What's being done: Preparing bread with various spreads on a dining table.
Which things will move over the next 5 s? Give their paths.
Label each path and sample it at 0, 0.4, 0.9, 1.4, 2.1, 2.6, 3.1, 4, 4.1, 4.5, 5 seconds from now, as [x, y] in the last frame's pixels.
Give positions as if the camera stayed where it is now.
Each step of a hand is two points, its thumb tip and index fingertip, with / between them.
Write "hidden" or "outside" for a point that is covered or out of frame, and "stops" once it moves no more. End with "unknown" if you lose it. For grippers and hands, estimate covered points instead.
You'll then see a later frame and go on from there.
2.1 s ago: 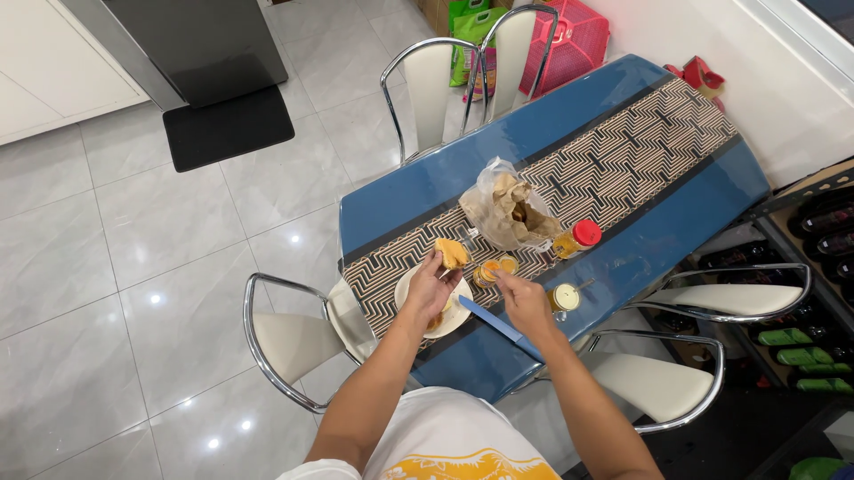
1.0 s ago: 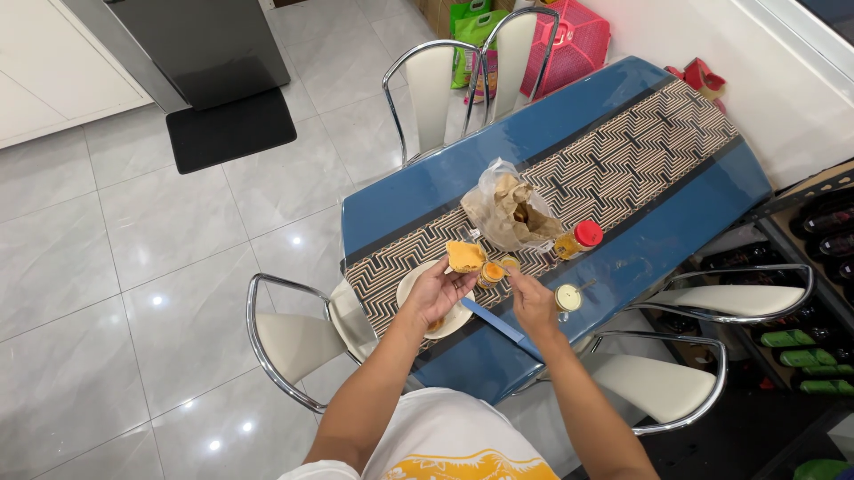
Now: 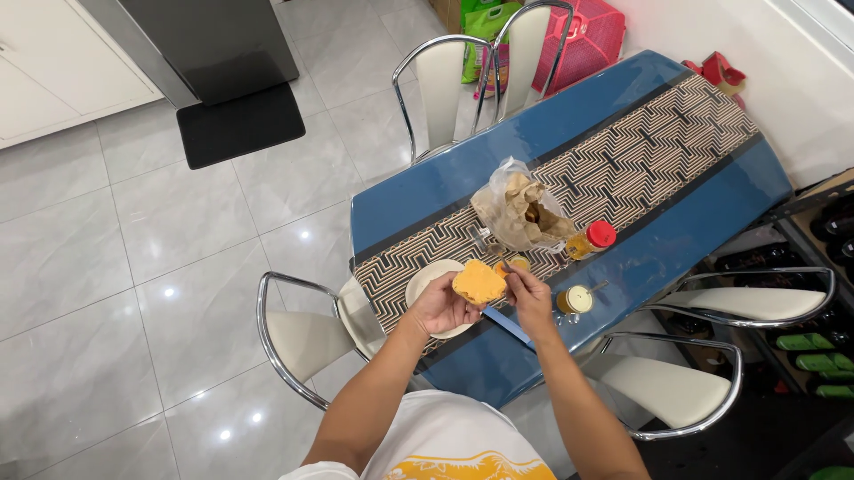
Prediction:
bun half with orange spread: [478, 283] [472, 274] [450, 262] [411, 286] [411, 287] [430, 284] [444, 278] [444, 277] [443, 277] [435, 277] [413, 291]
metal spoon: [504, 265] [494, 268] [499, 264] [468, 302] [482, 317] [537, 284] [538, 274] [535, 272] [534, 271] [526, 280] [526, 280]
left hand: [461, 272]/[484, 281] [455, 267]/[481, 274] [431, 255]/[454, 260] [397, 281]/[413, 284] [396, 282]/[409, 286] [414, 276]/[426, 280] [430, 275]/[441, 276] [430, 274]/[441, 275] [429, 275]/[441, 276] [420, 274]/[431, 275] [398, 286]/[412, 287]
right hand: [511, 275]/[503, 267] [507, 284]/[506, 270] [518, 284]/[517, 273] [484, 316]/[478, 312] [499, 340]/[496, 335] [548, 296]/[548, 294] [544, 291]/[547, 288] [537, 288]/[542, 285] [537, 289]/[541, 287] [515, 298]/[519, 299] [457, 296]/[443, 278]

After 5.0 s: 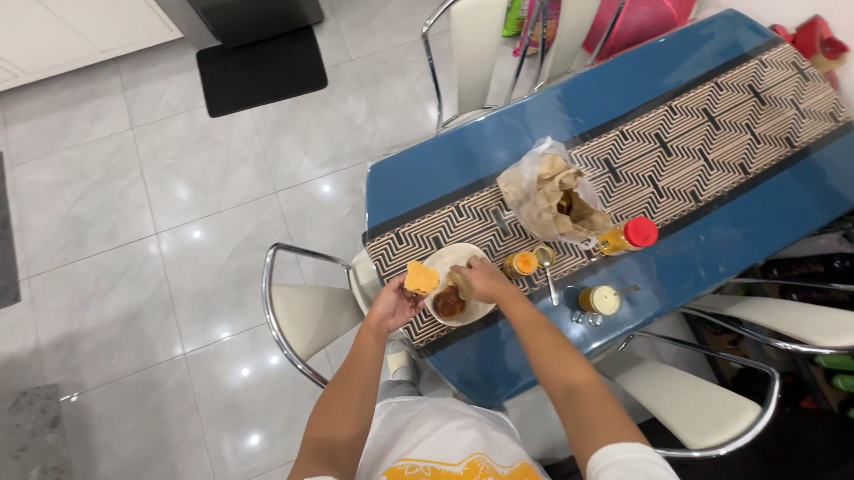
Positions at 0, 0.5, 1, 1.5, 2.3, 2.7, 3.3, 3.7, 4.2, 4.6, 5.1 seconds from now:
bun half with orange spread: [420, 279] [417, 283] [432, 281] [452, 288] [452, 285] [459, 287] [461, 277] stops
golden bun top half: [459, 283] [475, 301] [464, 256] [465, 276] [466, 272] [471, 274] [485, 271] [468, 271] [474, 269] [473, 266] [490, 273]
left hand: [405, 272]/[419, 274] [401, 276]/[415, 279] [415, 274]/[431, 279] [443, 276]/[459, 286] [443, 272]/[458, 280] [447, 272]/[461, 280] [449, 275]/[455, 268] [450, 275]/[457, 268] [446, 273]/[456, 264] [447, 272]/[452, 261] [443, 266]/[455, 267]
right hand: [466, 287]/[453, 266] [471, 294]/[459, 282] [471, 274]/[474, 266] [474, 288]/[476, 278] [481, 297]/[474, 285] [485, 288]/[484, 276] [481, 271]/[486, 258] [459, 279]/[463, 266] [480, 290]/[490, 281] [483, 284]/[486, 282] [508, 268]/[507, 258]

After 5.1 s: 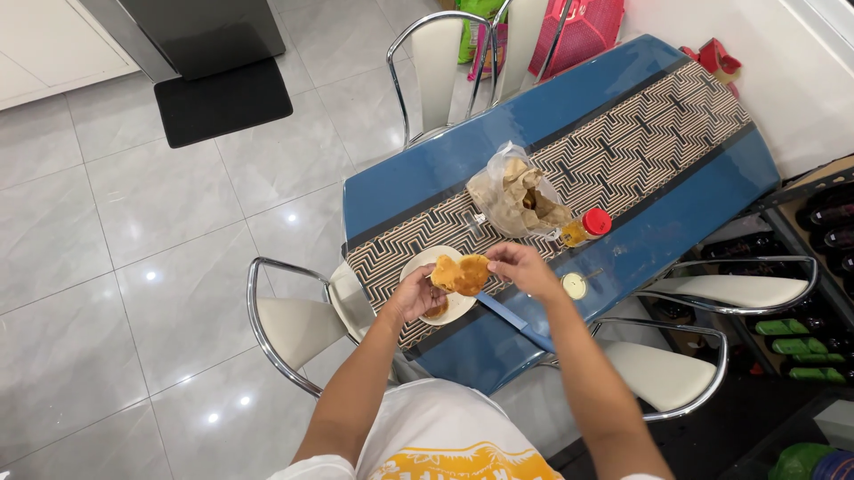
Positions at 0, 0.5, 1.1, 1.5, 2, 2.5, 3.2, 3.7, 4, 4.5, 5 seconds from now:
bun half with orange spread: [446, 273] [459, 288] [457, 284] [452, 271] [469, 264] [470, 265] [469, 264] [449, 278] [438, 267] [427, 270] [427, 270]
golden bun top half: [471, 275] [465, 285] [463, 280] [457, 268] [473, 262] [473, 262] [471, 260] [451, 274] [437, 263] [427, 268] [427, 268]
left hand: [431, 264]/[442, 265] [449, 273]/[461, 279] [445, 269]/[457, 273] [441, 264]/[449, 263] [469, 283]/[460, 254] [470, 286]/[463, 261] [459, 284]/[434, 252] [432, 317]/[421, 296] [431, 311]/[427, 297] [413, 293]/[408, 284] [490, 231]/[486, 227]
right hand: [493, 260]/[491, 251] [472, 268]/[464, 264] [471, 262]/[465, 258] [470, 261]/[470, 250] [496, 253]/[477, 256] [496, 259]/[488, 258] [484, 266]/[481, 255] [454, 280]/[455, 269] [444, 267]/[446, 252] [436, 260]/[429, 247] [527, 224]/[528, 210]

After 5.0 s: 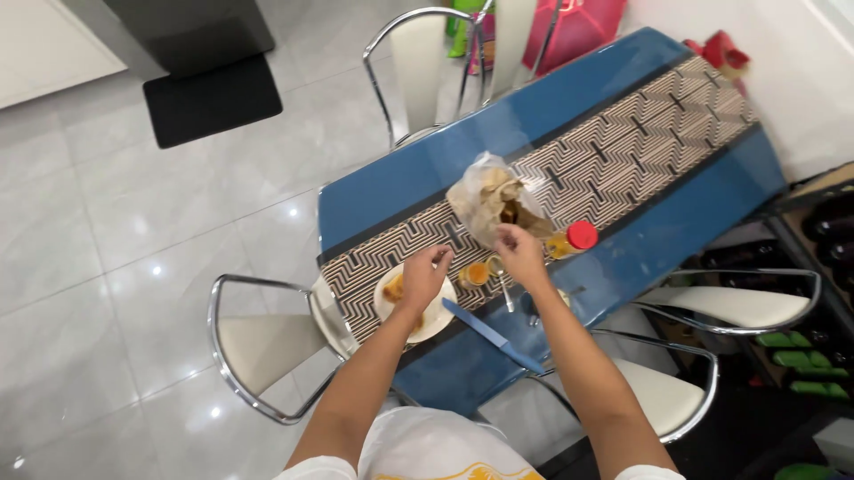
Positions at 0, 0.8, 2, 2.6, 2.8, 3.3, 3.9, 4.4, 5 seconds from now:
blue knife: [495, 337] [495, 337] [495, 337] [495, 337] [495, 337] [487, 334] [448, 333] [451, 330] [466, 323]
whole golden-brown bun: hidden [500, 219] [518, 222] [464, 257] [429, 285] [413, 295] [413, 294] [424, 294] [426, 293]
left hand: [452, 255]/[448, 250] [487, 232]/[490, 204] [493, 232]/[496, 199] [447, 261]/[447, 250] [430, 291]/[422, 272] [415, 302]/[406, 279] [426, 308]/[409, 279] [434, 308]/[418, 281] [435, 303]/[424, 281]
right hand: [494, 245]/[496, 230] [509, 230]/[506, 206] [522, 232]/[527, 232] [467, 275]/[471, 266] [450, 312]/[449, 291] [508, 357]/[509, 338] [458, 363]/[460, 340] [459, 358]/[461, 337] [476, 355]/[476, 327]

